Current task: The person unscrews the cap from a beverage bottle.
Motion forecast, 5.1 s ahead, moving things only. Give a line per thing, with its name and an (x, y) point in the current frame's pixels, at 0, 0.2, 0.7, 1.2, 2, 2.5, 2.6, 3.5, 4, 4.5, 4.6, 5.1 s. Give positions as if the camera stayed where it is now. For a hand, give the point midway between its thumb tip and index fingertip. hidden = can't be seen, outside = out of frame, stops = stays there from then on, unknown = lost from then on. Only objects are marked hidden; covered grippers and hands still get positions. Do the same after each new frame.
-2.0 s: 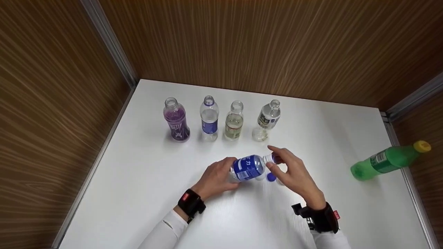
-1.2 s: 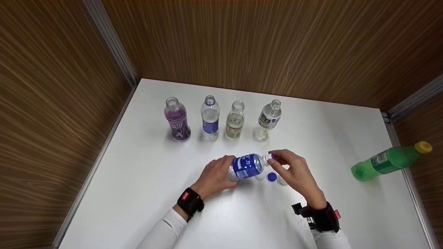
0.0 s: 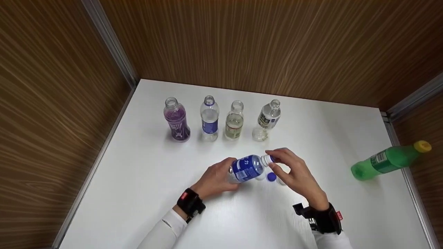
blue and white bottle cap: (270, 159) (272, 159) (271, 161) (272, 161) (272, 162) (271, 160) (271, 160) (272, 160) (271, 161) (275, 158) (277, 158) (288, 165)
right hand: (271, 156) (272, 153) (272, 158) (270, 160) (273, 154) (272, 158) (272, 158) (271, 158) (272, 158) (277, 158) (278, 158) (289, 165)

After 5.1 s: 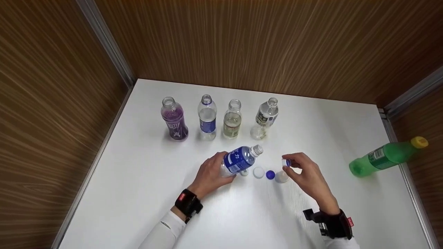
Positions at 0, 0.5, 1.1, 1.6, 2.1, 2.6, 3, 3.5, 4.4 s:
clear bottle with blue and white label: (235, 162) (235, 161) (233, 161) (233, 159) (233, 159) (240, 160) (247, 162) (250, 164) (285, 146)
blue and white bottle cap: (287, 163) (297, 170) (296, 177) stops
left hand: (236, 163) (235, 163) (235, 162) (234, 161) (235, 160) (241, 160) (248, 163) (251, 165) (239, 158)
right hand: (287, 162) (299, 168) (299, 175) (298, 177) (299, 175) (296, 164) (280, 156) (267, 159) (305, 142)

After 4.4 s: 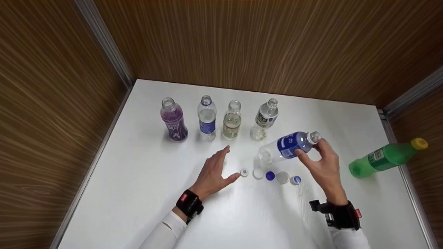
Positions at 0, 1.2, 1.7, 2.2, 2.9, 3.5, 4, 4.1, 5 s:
clear bottle with blue and white label: (285, 147) (293, 125) stops
left hand: (238, 159) (226, 155) stops
right hand: (305, 143) (304, 117) (304, 115) (327, 127) (421, 140) (418, 144) (403, 146) (400, 147) (400, 148)

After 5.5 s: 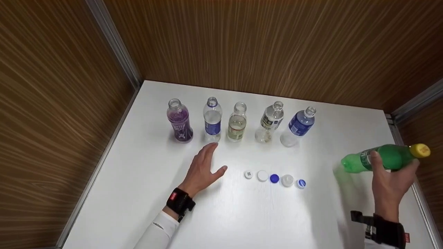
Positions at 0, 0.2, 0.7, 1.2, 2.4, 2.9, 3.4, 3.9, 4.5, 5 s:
green soda bottle with yellow cap: (381, 158) (375, 157) (348, 156) (317, 157) (271, 162) (260, 163) (255, 161) (247, 167) (245, 169) (244, 171)
left hand: (225, 154) (228, 153) (232, 153) (238, 155) (252, 166) (252, 168) (246, 166) (241, 168) (250, 166) (249, 171)
right hand: (392, 148) (386, 148) (358, 148) (324, 149) (285, 150) (270, 152) (285, 149) (283, 152) (274, 156) (272, 158)

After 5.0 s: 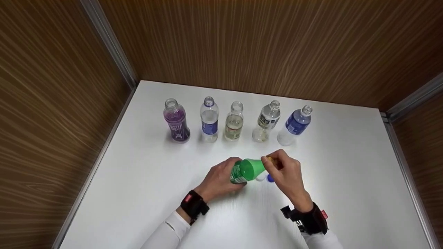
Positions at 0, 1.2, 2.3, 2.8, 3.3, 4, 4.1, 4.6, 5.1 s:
right hand: (269, 157) (279, 155) (277, 152) (272, 156) stops

